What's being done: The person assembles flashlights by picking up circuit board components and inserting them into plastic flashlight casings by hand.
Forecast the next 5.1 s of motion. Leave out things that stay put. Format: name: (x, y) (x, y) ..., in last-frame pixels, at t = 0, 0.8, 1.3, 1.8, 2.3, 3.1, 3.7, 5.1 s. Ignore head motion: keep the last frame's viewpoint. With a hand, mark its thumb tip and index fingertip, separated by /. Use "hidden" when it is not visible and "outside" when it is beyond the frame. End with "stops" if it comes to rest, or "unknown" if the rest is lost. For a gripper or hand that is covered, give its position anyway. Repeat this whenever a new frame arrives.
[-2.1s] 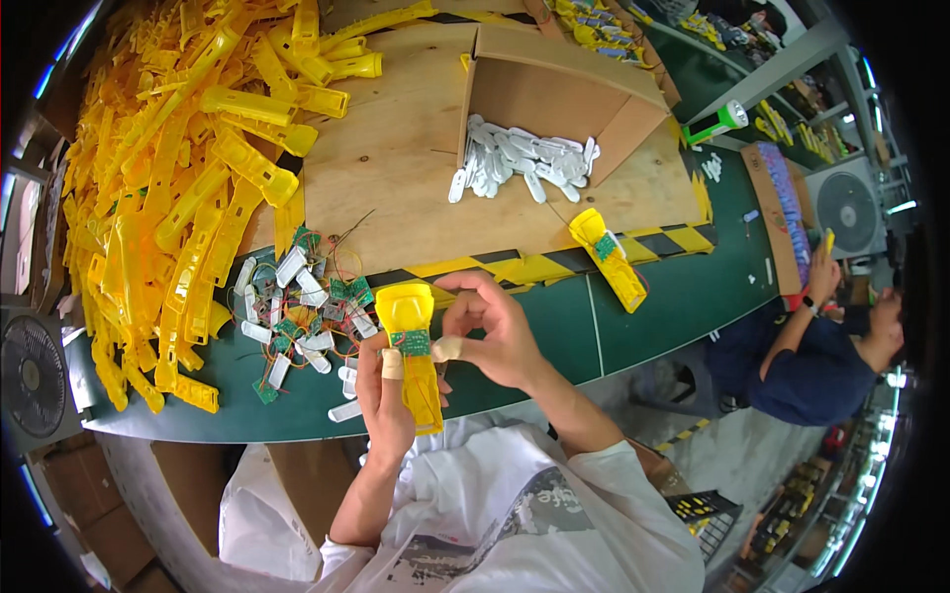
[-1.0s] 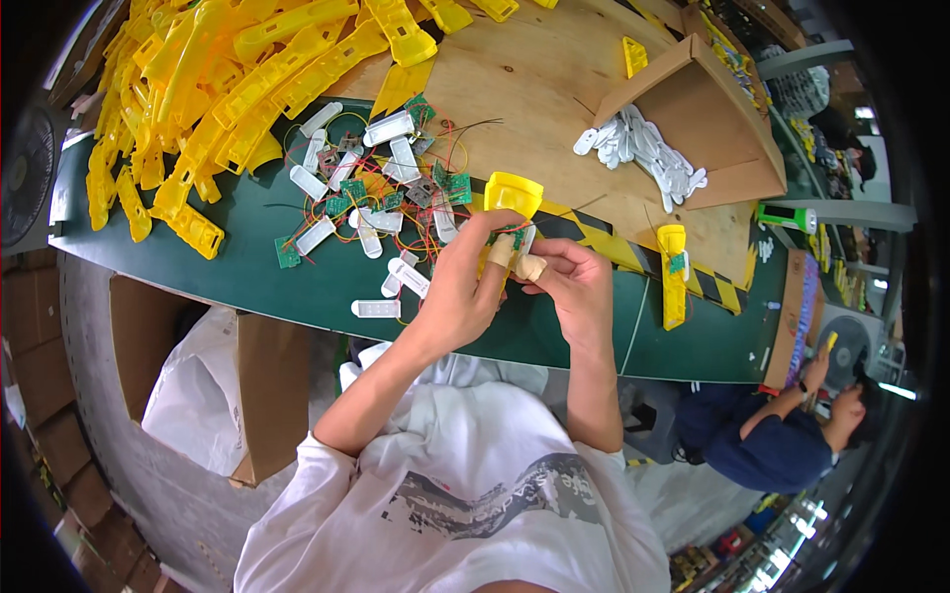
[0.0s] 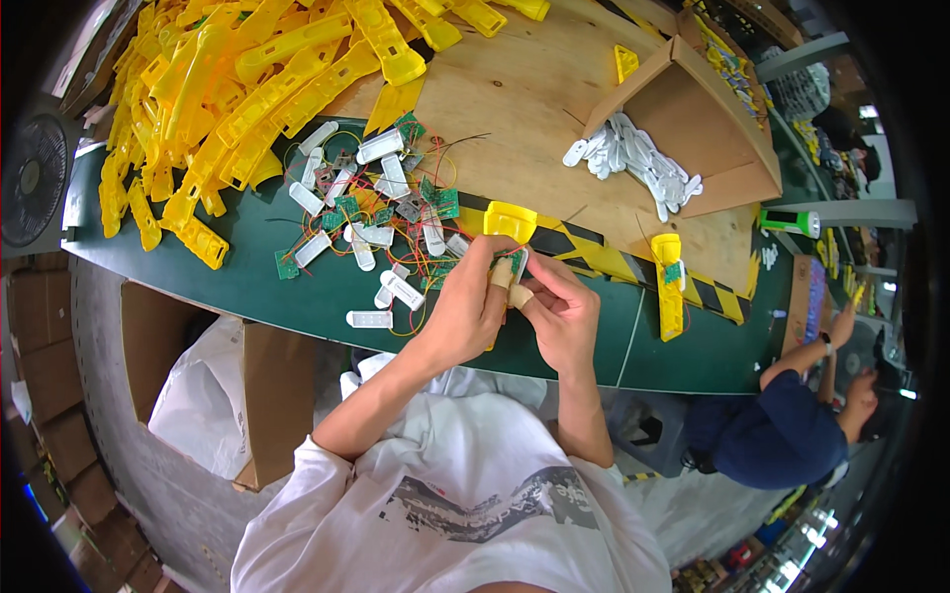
yellow flashlight casing: (502, 264) (521, 276) (516, 269) (512, 272) (543, 270) (719, 289) (723, 298) (723, 298)
green circuit board with wires: (509, 259) (535, 273) (523, 262) (520, 265) (556, 261) (726, 278) stops
white plastic switch slider: (521, 265) (550, 277) (542, 269) (539, 273) (573, 267) (733, 286) stops
yellow flashlight casing: hidden hidden hidden hidden hidden (370, 30) (261, 321) (428, 255)
left hand: (502, 271)/(512, 250) (525, 281)/(538, 265) (525, 266)/(527, 245) (520, 272)/(522, 257) (554, 275)/(556, 250) (385, 73)/(367, 31) (198, 327)/(172, 264) (448, 297)/(441, 251)
right hand: (516, 290)/(525, 250) (541, 304)/(550, 264) (530, 301)/(545, 255) (525, 304)/(544, 259) (555, 311)/(576, 260) (722, 301)/(738, 290) (513, 283)/(527, 253) (544, 359)/(551, 326)

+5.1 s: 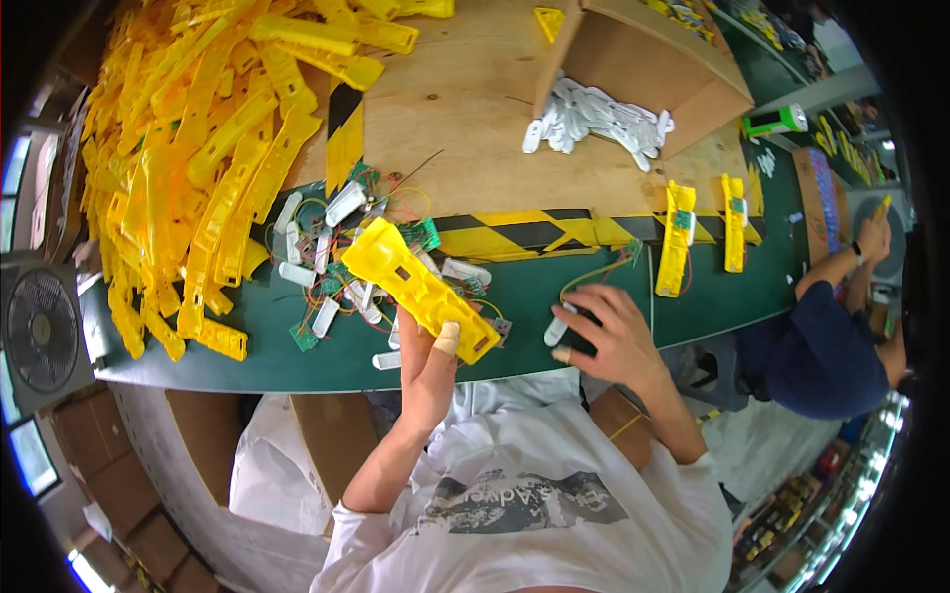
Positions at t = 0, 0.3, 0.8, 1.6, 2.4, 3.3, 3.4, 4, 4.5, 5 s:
yellow flashlight casing: (420, 291) (413, 290) (401, 349) (372, 330) (387, 326) (359, 290) (351, 289) (367, 269) (306, 287) (407, 275)
green circuit board with wires and white LED module: (597, 276) (570, 333) (499, 336) (469, 329) (474, 318) (570, 340) (557, 330) (552, 312) (534, 315) (481, 296)
left hand: (451, 325)/(432, 282) (448, 309)/(438, 283) (452, 332)/(437, 314) (420, 318)/(408, 306) (424, 323)/(412, 304) (394, 285)/(351, 261) (386, 282)/(347, 261) (393, 271)/(358, 240) (337, 265)/(263, 244) (452, 303)/(410, 251)
right hand: (570, 348)/(566, 314) (558, 377)/(549, 362) (515, 360)/(509, 343) (488, 347)/(482, 318) (484, 348)/(474, 301) (550, 375)/(539, 315) (549, 370)/(544, 306) (567, 335)/(551, 288) (537, 327)/(525, 284) (511, 294)/(491, 271)

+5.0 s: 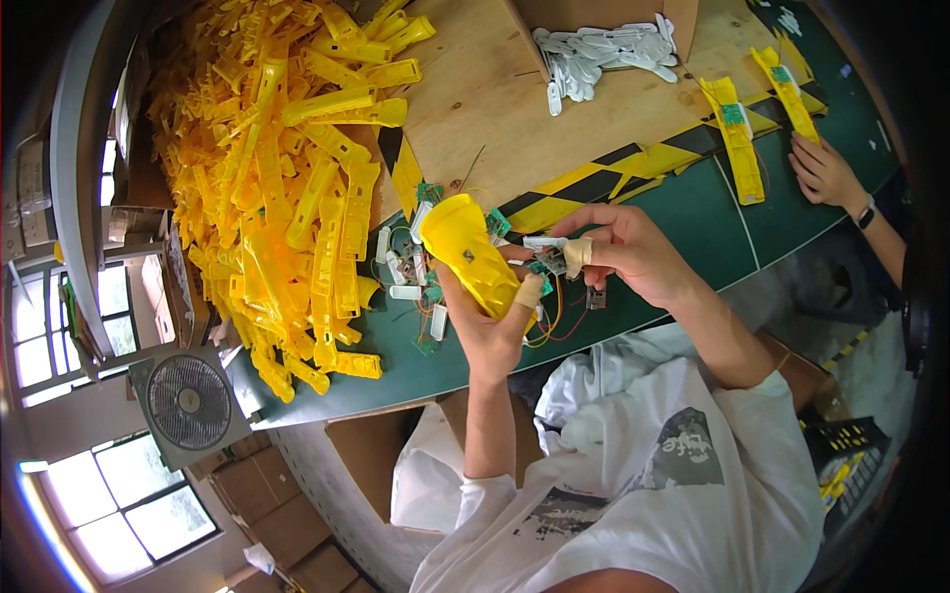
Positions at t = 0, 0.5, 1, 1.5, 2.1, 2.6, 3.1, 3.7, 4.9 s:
yellow flashlight casing: (478, 264) (499, 282) (492, 296) (492, 289) (524, 280) (506, 285) (544, 291) (555, 290) (588, 289)
green circuit board with wires and white LED module: (551, 262) (554, 263) (546, 261) (577, 273) (565, 262) (558, 257) (551, 280) (558, 275) (586, 268)
left hand: (526, 276)/(474, 243) (550, 285)/(506, 258) (529, 278)/(497, 258) (524, 271)/(497, 260) (561, 278)/(545, 267) (537, 268)/(505, 253) (496, 284)/(537, 249) (514, 285)/(556, 254) (559, 276)/(591, 255)
right hand: (576, 251)/(555, 237) (583, 248)/(554, 243) (599, 243)/(563, 231) (616, 278)/(623, 266) (588, 279)/(575, 251) (580, 269)/(570, 249) (570, 278)/(560, 263) (574, 273)/(570, 264) (598, 270)/(591, 231)

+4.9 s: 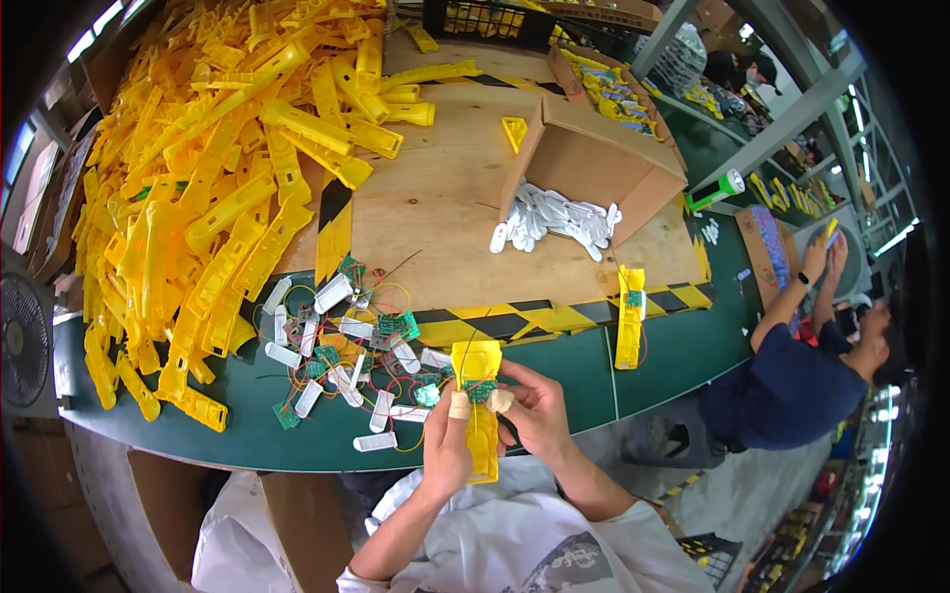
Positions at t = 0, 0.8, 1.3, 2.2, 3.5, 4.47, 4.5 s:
yellow flashlight casing: (479, 411) (413, 394) (427, 379) (444, 372) (455, 387) (641, 323) (641, 323)
green circuit board with wires and white LED module: (479, 391) (409, 377) (430, 378) (448, 376) (458, 384) (643, 303) (643, 303)
white plastic switch slider: (499, 239) (483, 265) (461, 372) (468, 375) (474, 383) (654, 308) (654, 308)
left hand: (459, 393)/(487, 382) (427, 380)/(424, 358) (439, 380)/(438, 359) (457, 383)/(456, 362) (462, 382)/(456, 372) (488, 434)/(489, 408) (492, 426)/(493, 399)
right hand: (490, 396)/(488, 361) (496, 281)/(500, 284) (473, 387)/(480, 391) (481, 385)/(480, 373) (480, 404)/(475, 364) (640, 319)/(630, 306) (616, 335)/(596, 323)

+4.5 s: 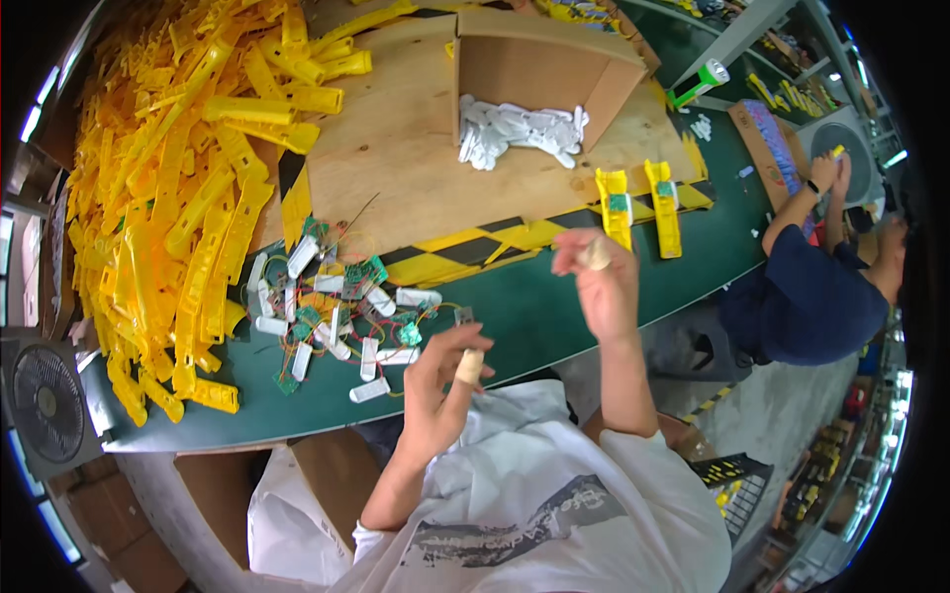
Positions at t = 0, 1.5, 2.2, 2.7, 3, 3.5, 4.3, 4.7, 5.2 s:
left hand: (476, 356)/(476, 328) (453, 334)/(450, 313) (445, 336)/(452, 318) (435, 327)/(439, 317) (438, 325)/(444, 318) (430, 331)/(428, 310) (490, 390)/(484, 374) (492, 440)/(490, 428) (403, 377)/(390, 332)
right hand: (598, 245)/(577, 235) (460, 307)/(449, 296) (461, 313)/(445, 304) (458, 318)/(441, 310) (458, 317)/(443, 308) (461, 314)/(446, 306) (487, 365)/(453, 353) (492, 418)/(470, 416) (494, 430)/(488, 447)

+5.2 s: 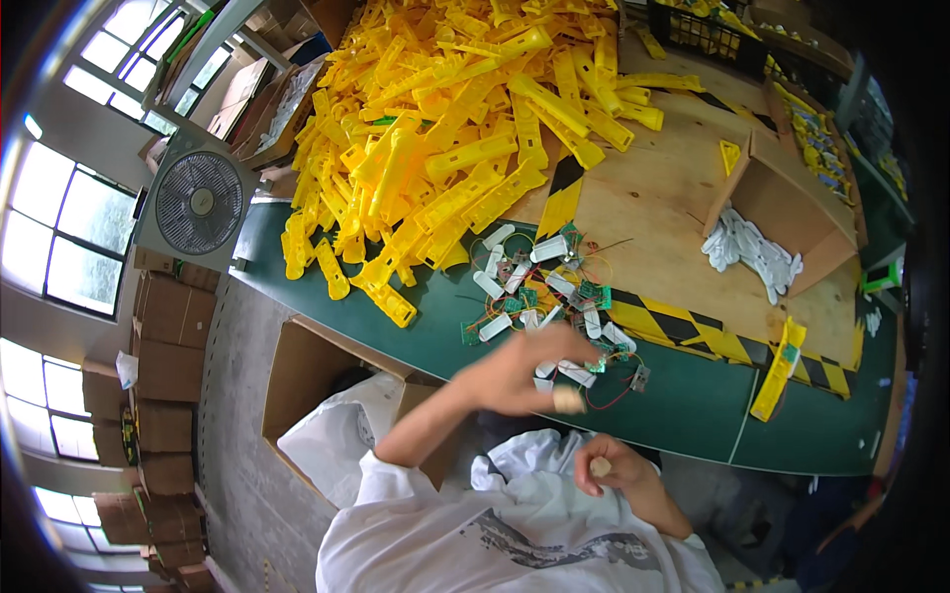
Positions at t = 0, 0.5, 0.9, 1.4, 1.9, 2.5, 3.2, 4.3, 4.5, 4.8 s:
yellow flashlight casing: (502, 197) (507, 188) (510, 191) (565, 244) (599, 181) (595, 267) (572, 359) (569, 378) (570, 355) (527, 294)
green circuit board with wires and white LED module: hidden hidden hidden hidden (633, 341) (641, 350) (639, 351) (641, 375) (636, 365) (652, 387)
left hand: (578, 388)/(590, 348) (487, 201)/(487, 185) (503, 219)/(491, 201) (544, 267)/(543, 230) (568, 213)/(570, 179) (603, 278)/(613, 262) (617, 351)/(616, 318) (614, 363)/(607, 342) (610, 352)/(600, 330) (571, 305)/(548, 283)
right hand: (600, 473)/(582, 485) (627, 429)/(624, 442) (620, 412)/(627, 422) (613, 406)/(622, 413) (673, 356)/(685, 336) (645, 364)/(649, 342) (632, 356)/(653, 323) (629, 366)/(637, 348) (632, 369)/(638, 368) (657, 392)/(654, 393)

